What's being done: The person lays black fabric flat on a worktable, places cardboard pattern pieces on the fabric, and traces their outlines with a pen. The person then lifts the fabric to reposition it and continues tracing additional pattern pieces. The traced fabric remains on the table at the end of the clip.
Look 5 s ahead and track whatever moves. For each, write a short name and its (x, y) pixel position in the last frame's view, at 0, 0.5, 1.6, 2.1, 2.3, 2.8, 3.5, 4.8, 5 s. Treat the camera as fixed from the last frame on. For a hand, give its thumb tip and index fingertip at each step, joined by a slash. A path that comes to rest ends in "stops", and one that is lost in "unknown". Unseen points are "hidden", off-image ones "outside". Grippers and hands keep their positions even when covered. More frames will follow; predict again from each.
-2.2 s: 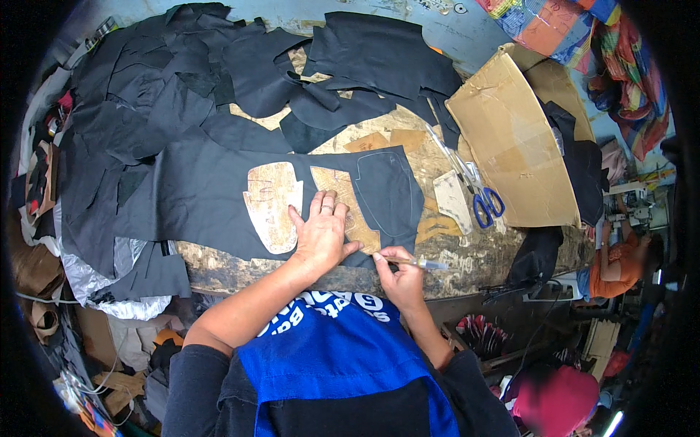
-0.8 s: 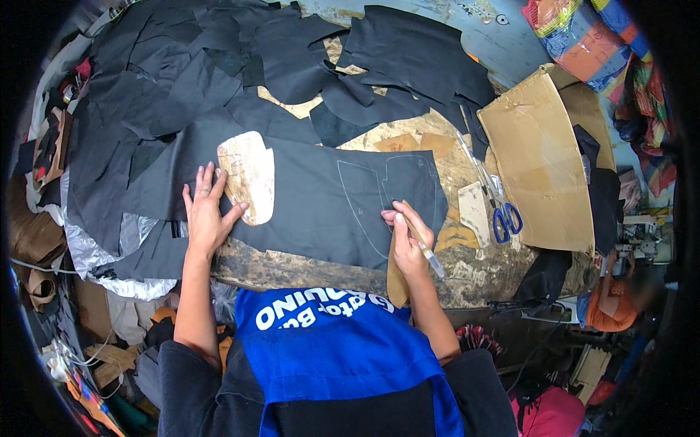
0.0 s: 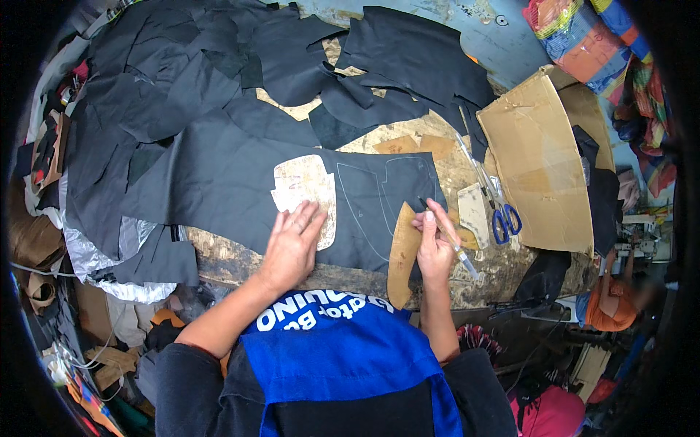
marking pen: (450, 238) (445, 245) (445, 221) (311, 191) (308, 167) (376, 175) (323, 224) (395, 222) (377, 240)
wide rounded cardboard pattern: (305, 197) (290, 201) (312, 196) (305, 199) (305, 199) (305, 199) (305, 199) (305, 199) (282, 202)
left hand: (320, 242)/(328, 213) (289, 171)/(254, 173) (333, 228)/(334, 201) (337, 229)/(334, 201) (336, 231)/(338, 204) (322, 220)/(338, 200) (311, 203)/(330, 182) (307, 224)/(324, 173) (280, 218)/(290, 150)
right hand: (428, 213)/(428, 199) (421, 223)/(418, 212) (406, 201)/(404, 192) (288, 212)/(293, 208) (291, 192)/(296, 189) (347, 174)/(351, 176) (292, 226)/(296, 221) (356, 224)/(358, 224) (342, 238)/(342, 236)

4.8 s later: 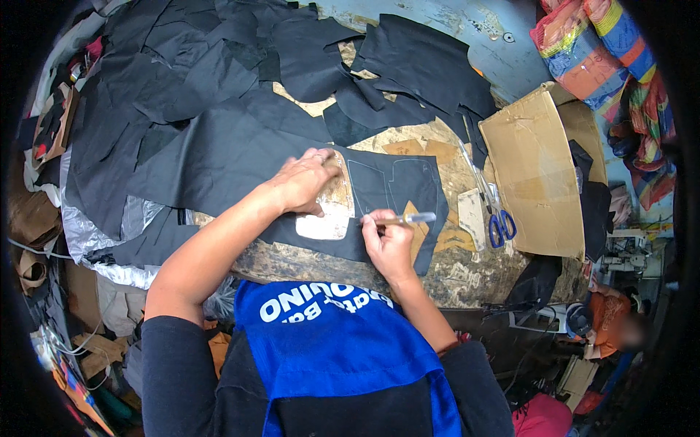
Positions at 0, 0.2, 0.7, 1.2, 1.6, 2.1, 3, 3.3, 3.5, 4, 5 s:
long black fabric piece with traced outlines: (268, 175) (268, 175) (268, 175) (268, 175) (268, 175) (268, 175) (348, 215) (356, 208) (363, 204) (348, 209) (348, 209)
marking pen: (399, 220) (381, 236) (409, 233) (466, 275) (491, 281) (429, 253) (485, 251) (489, 250) (482, 247) (382, 255) (374, 265)
wide rounded cardboard pattern: (328, 197) (298, 191) (276, 190) (420, 231) (508, 254) (508, 264) stops
narrow curved cardboard pattern: (412, 240) (412, 240) (412, 240) (412, 240) (412, 240) (411, 212) (484, 205) (492, 202) (498, 204) (397, 192) (388, 205)
left hand: (313, 218)/(333, 169) (287, 210)/(302, 144) (255, 166)/(252, 137) (334, 241)/(330, 217) (208, 190)/(197, 179) (176, 172)/(135, 156) (237, 222)/(225, 213) (261, 191)/(251, 183) (256, 185)/(249, 177) (336, 225)/(333, 206) (355, 231)/(365, 200)
right hand: (362, 219)/(364, 219) (348, 233)/(348, 231) (376, 225)/(374, 225) (440, 247)/(459, 234) (490, 266)/(502, 269) (417, 245)/(440, 237) (482, 241)/(493, 237) (487, 236)/(498, 235) (492, 235)/(499, 235) (361, 248)/(386, 229) (356, 254)/(370, 243)

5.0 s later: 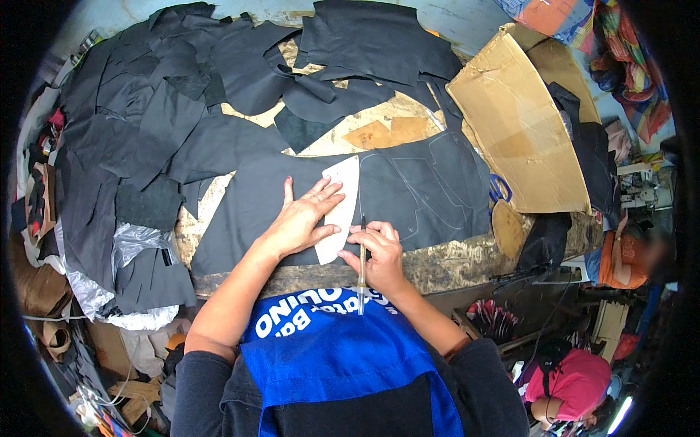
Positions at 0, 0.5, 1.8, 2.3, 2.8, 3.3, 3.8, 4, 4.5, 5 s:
marking pen: (362, 262) (362, 261) (357, 222) (342, 226) (338, 217) (347, 167) (349, 141) (387, 134) (367, 226) (414, 243)
left hand: (336, 231)/(340, 197) (334, 229)/(339, 197) (388, 287)/(370, 254) (388, 285)/(373, 252) (390, 285)/(378, 251) (363, 257)/(361, 224) (334, 235)/(343, 194) (335, 235)/(344, 197) (326, 223)/(345, 195) (344, 235)/(325, 189)
right hand: (342, 255)/(353, 241) (340, 254)/(352, 240) (334, 250)/(334, 243) (326, 255)/(328, 248) (320, 239)/(325, 237) (330, 190)/(335, 189) (328, 158)/(333, 160) (358, 146)/(362, 148) (356, 209)/(361, 209) (368, 239)/(365, 240)

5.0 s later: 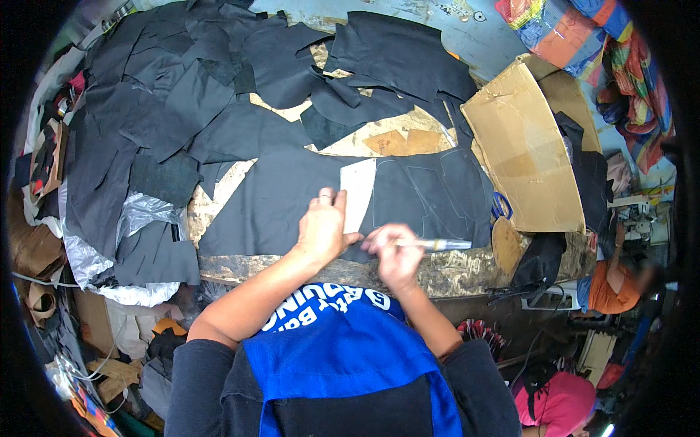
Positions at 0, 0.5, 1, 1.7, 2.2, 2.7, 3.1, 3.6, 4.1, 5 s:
long black fabric piece with traced outlines: (374, 205) (374, 205) (374, 205) (374, 205) (374, 205) (374, 205) (363, 203) (325, 207) (371, 212) (364, 221)
marking pen: (421, 245) (404, 219) (408, 227) (393, 225) (393, 225) (341, 246) (325, 230) (363, 209) (360, 209) (372, 207)
narrow curved cardboard pattern: (357, 202) (264, 196) (269, 207) (306, 206) (305, 207) (307, 209) (309, 214) (346, 203) stops
left hand: (352, 234)/(340, 188) (275, 227)/(271, 208) (307, 252)/(302, 237) (296, 237)/(306, 185) (292, 235)/(307, 185) (268, 211)/(237, 163) (264, 217)/(262, 204) (263, 229)/(259, 218) (289, 240)/(282, 200) (281, 235)/(250, 180)
right hand: (379, 237)/(376, 237) (374, 210)/(374, 211) (391, 200)/(388, 191) (381, 202)/(379, 195) (379, 203)/(378, 195) (321, 245)/(319, 220) (302, 250)/(306, 204) (335, 229)/(347, 183) (333, 228)/(344, 181) (361, 195)/(358, 184)

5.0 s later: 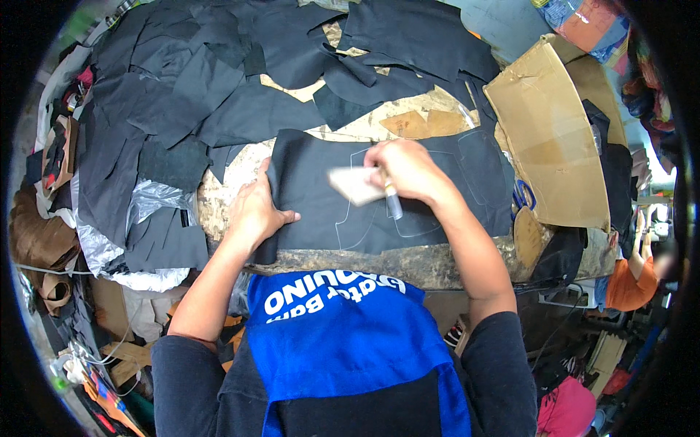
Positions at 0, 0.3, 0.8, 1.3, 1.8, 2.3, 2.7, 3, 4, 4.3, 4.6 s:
long black fabric piece with traced outlines: (377, 208) (357, 197) stops
marking pen: (389, 191) (380, 185) (346, 193) stops
narrow curved cardboard pattern: (358, 184) (339, 186) (323, 195) stops
left hand: (294, 219)/(262, 163) (294, 218)/(249, 150) (296, 220)/(243, 159) unknown
right hand: (377, 179)/(375, 167) (348, 182)/(349, 156) (336, 193)/(337, 164) (338, 192)/(335, 172) stops

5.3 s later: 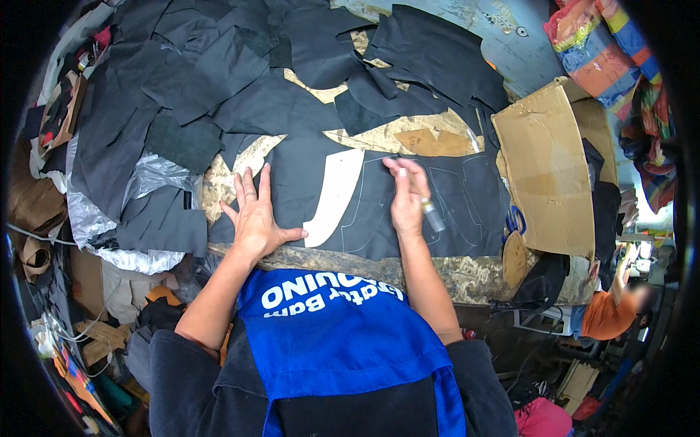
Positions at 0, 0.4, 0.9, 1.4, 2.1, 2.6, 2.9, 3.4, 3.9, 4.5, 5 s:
long black fabric piece with traced outlines: (365, 203) (365, 203) (365, 203) (365, 203) (365, 203) (354, 200) (350, 199) stops
marking pen: (422, 200) (360, 199) (360, 198) (361, 199) (362, 199) (364, 198) (364, 199) (359, 198) (409, 165) (340, 217) (374, 197)
right hand: (400, 169)/(396, 162) (349, 193)/(354, 174) (349, 192)/(354, 174) (349, 192)/(355, 175) (352, 193)/(358, 175) (354, 193)/(358, 175) (352, 194)/(358, 176) (341, 200)/(358, 176) (382, 162)/(379, 148) (313, 238)/(317, 234) (345, 186)/(350, 172)

